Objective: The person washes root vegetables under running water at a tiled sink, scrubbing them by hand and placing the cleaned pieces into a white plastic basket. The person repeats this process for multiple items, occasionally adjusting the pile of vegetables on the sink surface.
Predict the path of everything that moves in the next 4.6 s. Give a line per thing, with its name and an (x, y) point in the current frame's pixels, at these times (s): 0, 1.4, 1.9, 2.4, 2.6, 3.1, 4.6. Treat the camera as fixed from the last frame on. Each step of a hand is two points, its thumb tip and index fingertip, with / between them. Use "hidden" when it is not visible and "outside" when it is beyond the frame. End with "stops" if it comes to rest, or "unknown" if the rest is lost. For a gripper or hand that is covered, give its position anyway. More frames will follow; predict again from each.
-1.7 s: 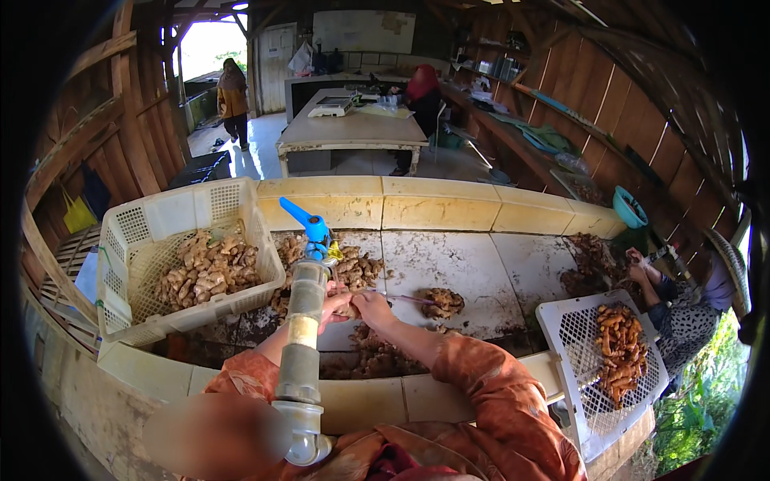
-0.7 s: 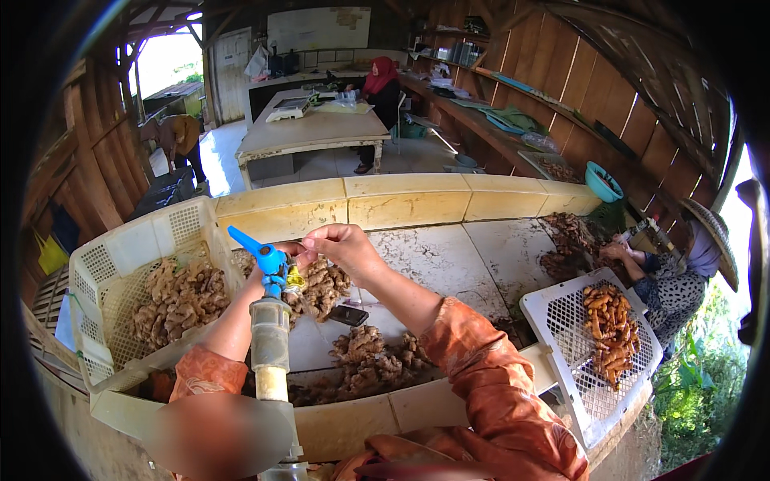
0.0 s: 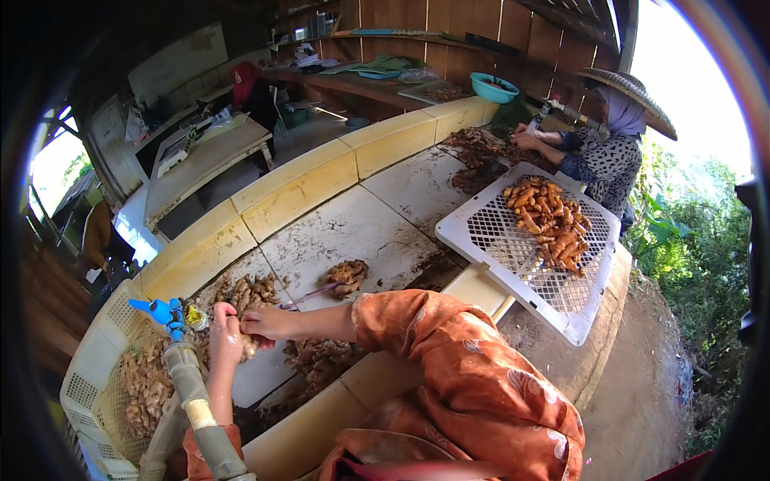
small dark scrubbing brush: (276, 321) (276, 321) (276, 321) (276, 321) (276, 321) (275, 320) (244, 329)
small knobby ginger root: (249, 342) (249, 333) (257, 337) (143, 350) (149, 356) hidden hidden
left hand: (231, 316)/(231, 312) (258, 329)/(249, 330) (249, 324)/(251, 325) (154, 346)/(151, 338) (214, 353)/(215, 345) (235, 351)/(222, 339) (218, 317)/(234, 302)
right hand: (239, 326)/(246, 337) (253, 320)/(264, 336) (252, 325)/(249, 325) (309, 300)/(300, 295) (318, 299)/(306, 297) (296, 331)/(286, 322) (271, 338)/(250, 320)

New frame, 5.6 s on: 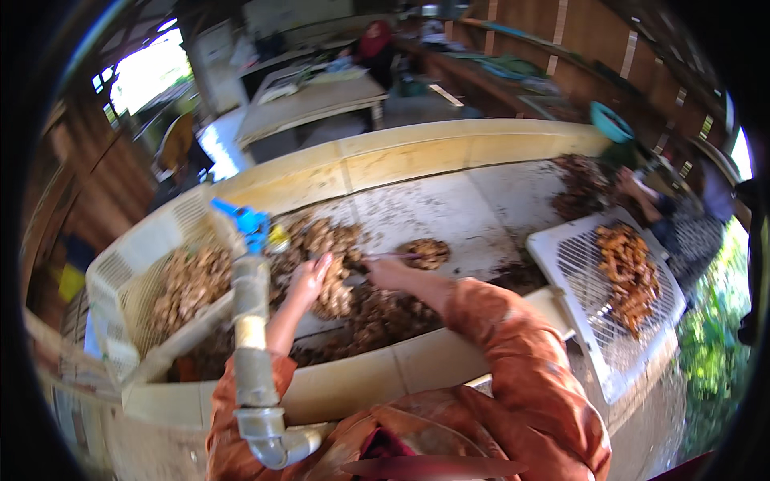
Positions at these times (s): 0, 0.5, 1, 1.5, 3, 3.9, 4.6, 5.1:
small dark scrubbing brush: (360, 265) (369, 268) (379, 271) (371, 255) (319, 286) (332, 262) (354, 252) hidden
large branched ginger root: (333, 290) (311, 295) (326, 272) (315, 262) (319, 258) (324, 280) (331, 271) (330, 263)
left hand: (328, 257)/(324, 271) (288, 252)/(306, 258) (325, 256)/(332, 244) (291, 245)/(321, 241) (295, 247)/(312, 238) (312, 246)/(332, 253) (316, 251)/(332, 252) (321, 251)/(319, 245)
right hand: (361, 272)/(364, 262) (294, 270)/(304, 265) (360, 249)/(361, 249) (368, 253)/(369, 244) (333, 292)/(312, 276) (344, 268)/(330, 248) (356, 264)/(346, 250) (334, 272)/(334, 272)

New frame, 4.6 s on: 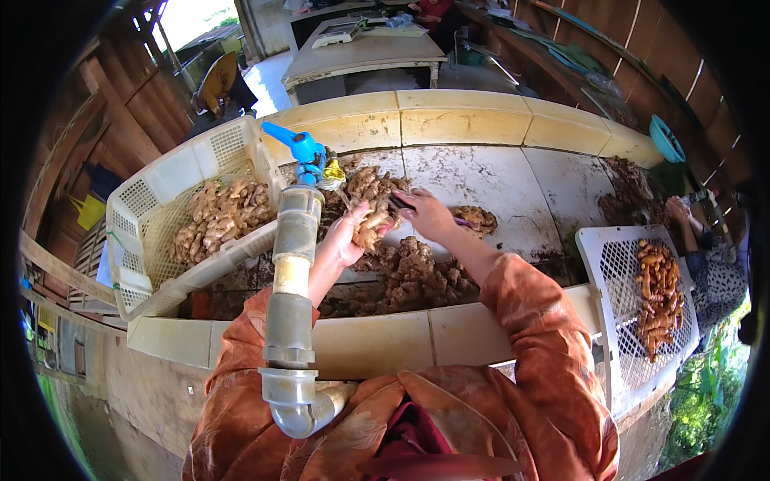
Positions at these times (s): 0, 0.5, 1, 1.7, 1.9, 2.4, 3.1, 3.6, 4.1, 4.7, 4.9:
small dark scrubbing brush: (403, 206) hidden hidden hidden (419, 233) stops
large branched ginger root: (373, 221) (374, 212) (371, 213) (359, 227) (353, 233) (372, 226) (373, 249) (363, 248) (365, 243) (369, 235) (370, 236)
left hand: (361, 197)/(377, 202) (367, 198)/(365, 193) (372, 202)/(368, 195) (354, 207)/(353, 205) (349, 206)/(356, 207) (354, 226)/(360, 217) (361, 240)/(354, 235) (354, 246)/(350, 236) (362, 243)/(358, 232) (362, 208)/(359, 199) (361, 209)/(353, 204)
right hand: (401, 218)/(392, 202) (377, 222)/(376, 223) (372, 227)/(372, 228) (369, 226)/(364, 210) (360, 240)/(354, 220) (371, 205)/(371, 215) (378, 253)/(384, 254) (403, 196)/(407, 194) (347, 138)/(352, 126) (359, 215)/(362, 195) (360, 221)/(367, 202)

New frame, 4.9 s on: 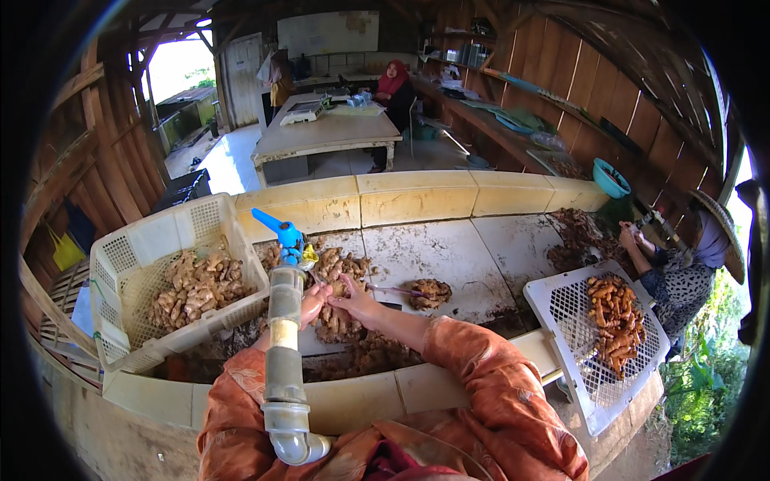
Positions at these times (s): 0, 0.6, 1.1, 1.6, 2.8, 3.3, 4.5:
small dark scrubbing brush: (381, 305) (381, 305) (381, 305) (381, 305) (381, 305) (376, 304) (349, 282)
large branched ginger root: (337, 311) (336, 307) (330, 308) (332, 290) (325, 301) (324, 289) (334, 285)
left hand: (327, 287)/(319, 283) (329, 301)/(333, 282) (323, 276)/(340, 283) (325, 285)/(321, 273) (335, 297)/(335, 287) (315, 269)/(332, 263) (311, 270)/(334, 260)
right hand: (328, 298)/(332, 280) (334, 293)/(332, 279) (333, 298)/(328, 279) (360, 264)/(356, 263) (350, 317)/(352, 314) (373, 301)/(370, 297) (354, 299)/(349, 271)

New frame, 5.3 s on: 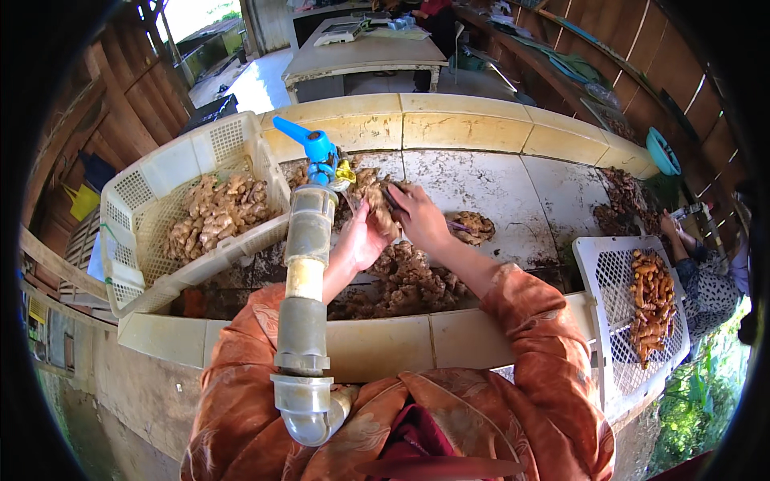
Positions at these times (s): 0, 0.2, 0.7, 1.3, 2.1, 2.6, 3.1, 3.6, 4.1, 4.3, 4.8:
small dark scrubbing brush: (396, 196) (379, 207) (418, 215) (391, 201) (368, 224) (376, 216) (414, 212) (431, 242) stops
large branched ginger root: (379, 209) (364, 232) (376, 222) (370, 227) (338, 207) (362, 227) (377, 243) (371, 247) (350, 236) (357, 234) (375, 229)
left hand: (361, 201)/(382, 200) (356, 203)/(374, 203) (373, 197)/(387, 195) (370, 199)/(381, 216) (343, 190)/(362, 185) (355, 197)/(358, 189) (381, 218)/(382, 209) (363, 195)/(371, 205) (353, 211)/(345, 210) (344, 201)/(341, 200) (357, 198)/(357, 201)
right hand: (399, 218)/(390, 192) (385, 231)/(372, 205) (409, 206)/(407, 195) (385, 224)/(378, 193) (364, 244)/(354, 214) (377, 231)/(376, 202) (414, 222)/(415, 210) (364, 228)/(359, 238) (350, 214)/(351, 236) (339, 230)/(337, 217) (377, 202)/(370, 211)

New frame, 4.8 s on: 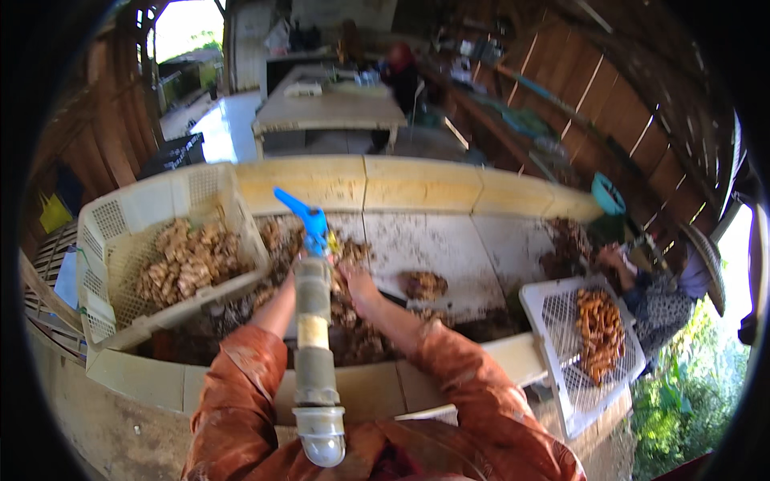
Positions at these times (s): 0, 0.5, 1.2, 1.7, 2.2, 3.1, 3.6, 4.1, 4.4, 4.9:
large branched ginger root: (339, 286) (341, 285) (310, 281) (288, 274) (323, 274) (336, 264) (293, 252) (249, 239) (223, 230) (220, 238)
left hand: (324, 257)/(323, 260) (336, 287)/(337, 271) (313, 261)/(313, 270) (292, 246)/(287, 260) (315, 286)/(314, 261) (327, 278)/(322, 267) (333, 288)/(328, 292) (303, 289)/(300, 285) (215, 230)/(215, 217) (343, 300)/(361, 296)
right hand: (342, 262)/(334, 269) (343, 264)/(337, 273) (321, 272)/(322, 266) (297, 274)/(301, 275) (333, 255)/(326, 272) (386, 257)/(382, 265) (331, 264)/(332, 270) (316, 274)/(315, 286) (375, 272)/(377, 276) (393, 308)/(374, 287)

